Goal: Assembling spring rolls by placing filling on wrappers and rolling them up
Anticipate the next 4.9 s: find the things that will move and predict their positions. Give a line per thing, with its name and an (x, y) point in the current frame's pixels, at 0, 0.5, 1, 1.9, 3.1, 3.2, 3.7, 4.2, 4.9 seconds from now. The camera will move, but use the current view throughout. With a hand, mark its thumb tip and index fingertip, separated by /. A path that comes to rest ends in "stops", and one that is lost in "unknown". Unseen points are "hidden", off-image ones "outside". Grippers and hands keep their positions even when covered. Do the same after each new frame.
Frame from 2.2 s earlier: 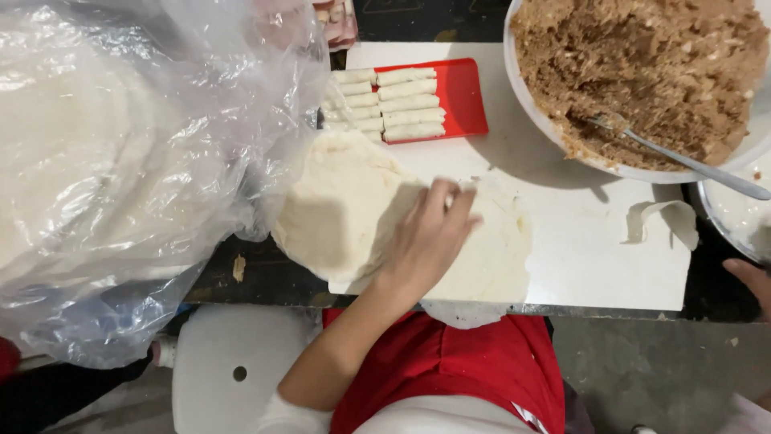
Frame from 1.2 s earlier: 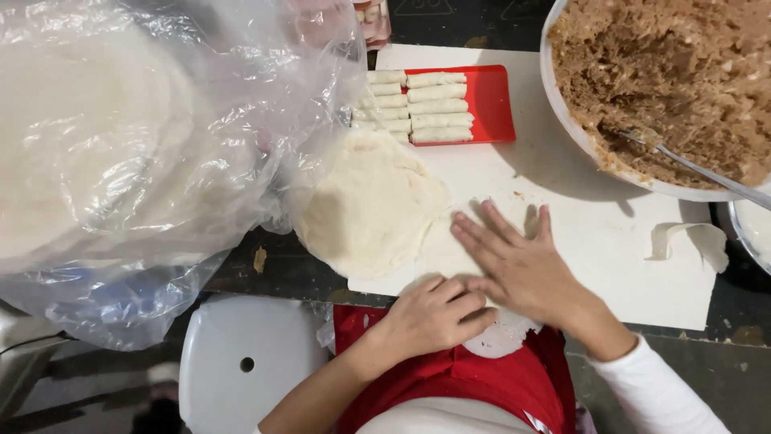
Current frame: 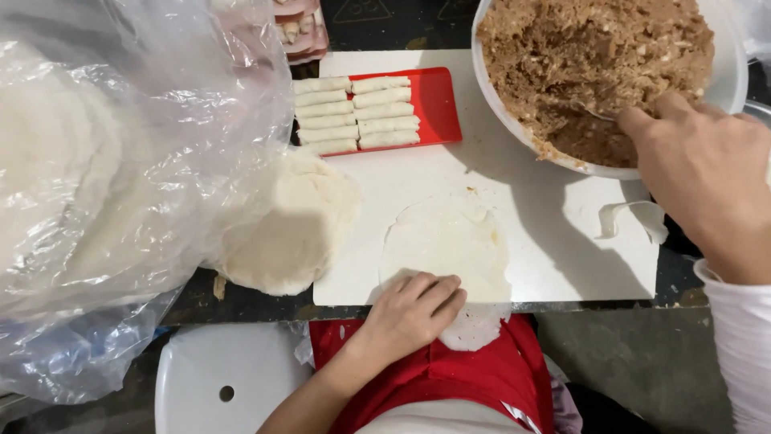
thin spring roll wrapper: (448, 263) (455, 265) (454, 267) (449, 263) (449, 258) (456, 245) (451, 242) (445, 237) (450, 241)
metal fork: (608, 116) (592, 134) (604, 165) (502, 280) (592, 217) (627, 143) (621, 158) stops
left hand: (449, 293)/(457, 291) (443, 288)/(452, 293) (445, 286)/(451, 298) (411, 277)/(416, 284) (449, 308)/(446, 297) (448, 268)/(459, 260) (447, 282)/(445, 275) (413, 275)/(411, 270) (445, 289)/(437, 270)
right hand: (659, 122)/(647, 128) (625, 139)/(599, 126) (636, 181)/(623, 163) (579, 299)/(539, 271) (591, 238)/(627, 269) (686, 195)/(667, 166) (473, 294)/(469, 279) (453, 274)/(427, 268) (499, 286)/(460, 271)

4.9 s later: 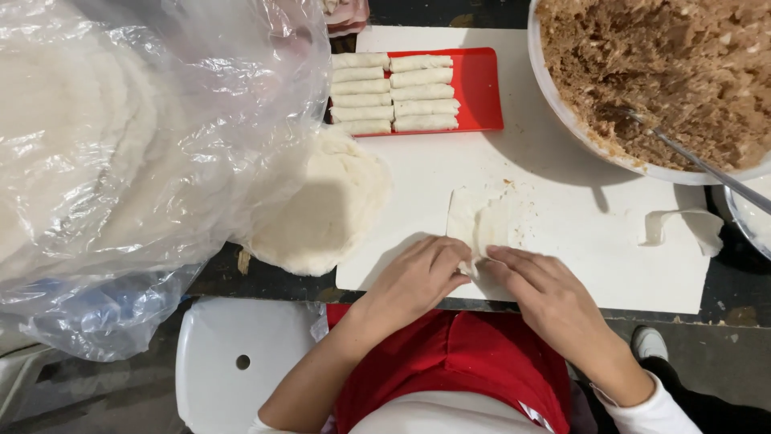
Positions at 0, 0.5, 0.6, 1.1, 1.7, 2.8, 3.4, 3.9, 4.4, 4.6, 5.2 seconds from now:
thin spring roll wrapper: (478, 231) (479, 224) (480, 224) (481, 214) (471, 182) (534, 185) hidden hidden hidden hidden hidden
red plastic tray: (422, 92) (422, 92) (422, 92) (422, 92) (414, 86) (490, 219) (494, 202) (486, 198) (493, 213) stops
batch of spring rolls: (393, 94) (393, 94) (393, 94) (393, 94) (387, 86) (462, 208) (460, 197) (452, 194) (489, 234) stops
red and orange printed pouch: hidden hidden hidden hidden hidden hidden hidden hidden (453, 171) (449, 209) (423, 210)
left hand: (469, 281)/(463, 261) (472, 233)/(470, 223) (465, 243)/(456, 239) (457, 219)/(462, 212) (449, 157)/(471, 123) (532, 294)/(516, 197) (295, 74)/(217, 12) (245, 59)/(263, 51) (457, 172)/(438, 116) (418, 144)/(403, 155) (383, 190)/(390, 203)
right hand: (527, 282)/(487, 264) (505, 245)/(488, 234) (501, 254)/(494, 245) (509, 231)/(496, 215) (504, 198)/(491, 174) (565, 197)/(552, 180) (438, 257)/(453, 170) (438, 250)/(448, 167) (493, 137)/(484, 138) (472, 167)/(489, 171) (504, 173)/(486, 144)

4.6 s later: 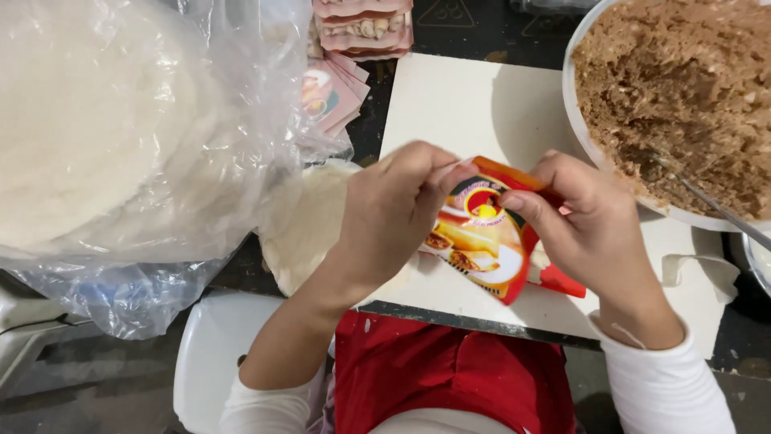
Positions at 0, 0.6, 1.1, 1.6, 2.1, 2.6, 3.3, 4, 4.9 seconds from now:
red plastic tray: (548, 268) (548, 268) (548, 268) (508, 230) (577, 274) (544, 271) (551, 275) (505, 245) (489, 232)
batch of spring rolls: (540, 256) (540, 256) (540, 256) (479, 226) (551, 247) (498, 252) (520, 232) (487, 217) (465, 210)
red and orange printed pouch: (482, 229) (454, 229) (463, 201) (378, 102) hidden hidden hidden hidden hidden
pink and clear printed pouch: hidden hidden hidden hidden (395, 185) (395, 184) (431, 147) (416, 135) (447, 167)
left hand: (462, 167)/(446, 176) (418, 206)/(421, 219) (453, 166)/(461, 179) (378, 68)/(365, 81) (450, 236)/(436, 208) (459, 211)/(458, 207) (501, 221)/(503, 206) (382, 196)/(435, 161) (438, 232)/(467, 198)
right hand: (506, 193)/(522, 199) (536, 201)/(519, 174) (506, 235)/(533, 186) (455, 288)/(460, 183) (520, 300)/(578, 191) (476, 287)/(525, 211) (482, 273)/(533, 187) (582, 290)/(608, 237) (545, 276)/(560, 280)

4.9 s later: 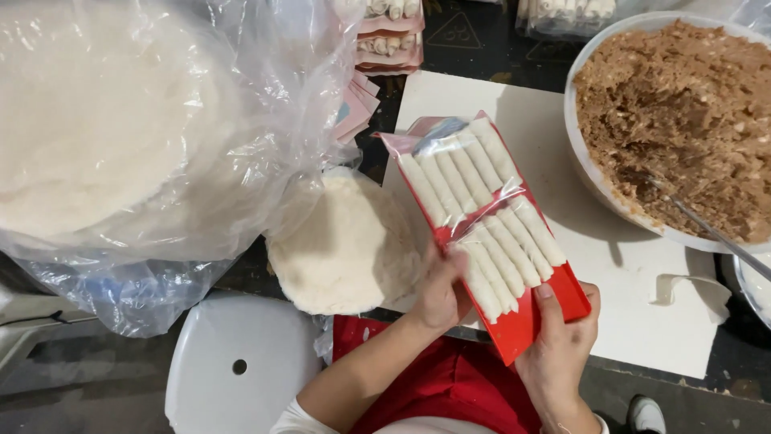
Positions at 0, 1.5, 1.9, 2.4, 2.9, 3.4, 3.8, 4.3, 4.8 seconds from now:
red plastic tray: (496, 241) (500, 234) (514, 234) (597, 218) (575, 202) (573, 214) (578, 241) (580, 255) (690, 150)
batch of spring rolls: (482, 217) (486, 209) (492, 218) (566, 254) (523, 235) (542, 241) (531, 255) (536, 265) (477, 132)
pink and clear printed pouch: (455, 178) (479, 197) (490, 211) (557, 255) (522, 245) (536, 246) (530, 263) (535, 271) (477, 132)
left hand: (445, 241)/(473, 209) (438, 247)/(486, 222) (455, 252)/(485, 232) (532, 279)/(518, 231) (525, 259)/(500, 221) (491, 249)/(503, 232) (534, 281)/(552, 251) (532, 297)/(539, 276) (486, 59)/(491, 66)
right hand: (547, 287)/(560, 292) (523, 296)/(520, 276) (558, 282)/(555, 257) (633, 238)/(664, 204) (600, 240)/(566, 235) (498, 243)/(498, 259) (560, 272)/(572, 287) (573, 288)/(609, 231) (714, 329)/(762, 273)

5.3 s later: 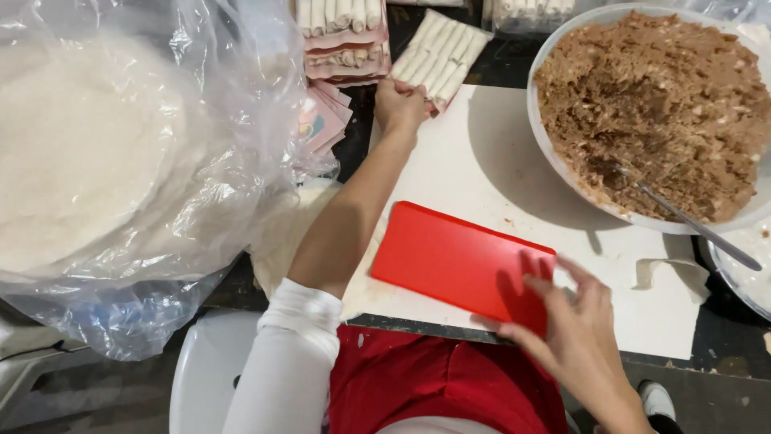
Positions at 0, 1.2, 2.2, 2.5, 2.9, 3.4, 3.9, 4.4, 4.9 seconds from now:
stack of round spring roll wrappers: (295, 239) (446, 275) (451, 305) (347, 263) stops
red plastic tray: (464, 268) (423, 134) stops
thin spring roll wrapper: hidden hidden (484, 254) (540, 273) (504, 285) (489, 273) (483, 278) (490, 294) (495, 295)
left hand: (422, 86)/(411, 86) (326, 283)/(390, 245) (432, 269)/(424, 267) (301, 243)/(294, 225) (467, 269)/(453, 225) (470, 344)/(475, 293) (478, 320)/(488, 323) (486, 332)/(496, 332) (470, 310)/(488, 318)
right hand: (503, 335)/(520, 280) (535, 275)/(505, 274) (477, 271)/(488, 258) (562, 242)/(569, 221) (549, 274)/(566, 239) unknown

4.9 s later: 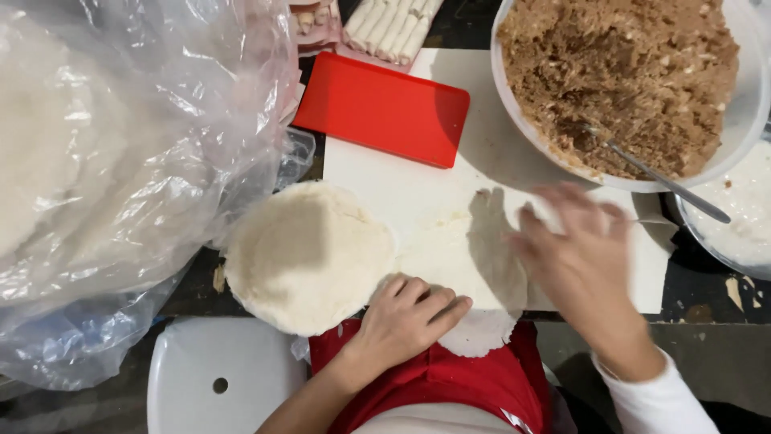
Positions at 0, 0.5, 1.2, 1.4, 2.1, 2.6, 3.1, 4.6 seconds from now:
metal fork: (657, 176) (616, 118) (600, 113) (617, 152) (511, 283) (505, 280) (492, 271) (649, 167)
thin spring roll wrapper: (467, 275) (464, 268) (464, 269) (462, 268) (462, 261) (463, 262) (462, 273) (470, 258)
left hand: (443, 294)/(462, 300) (440, 282)/(457, 292) (443, 283)/(450, 297) (445, 282)/(449, 299) (433, 282)/(427, 282) (442, 277)/(444, 272) (454, 309)/(451, 315) (424, 303)/(416, 295)
right hand: (515, 234)/(533, 208) (653, 121)/(664, 125) (651, 114)/(620, 97) (666, 159)/(641, 147) (592, 309)/(547, 275) (576, 291)/(522, 269) (564, 297)/(504, 266) (461, 305)/(441, 288)

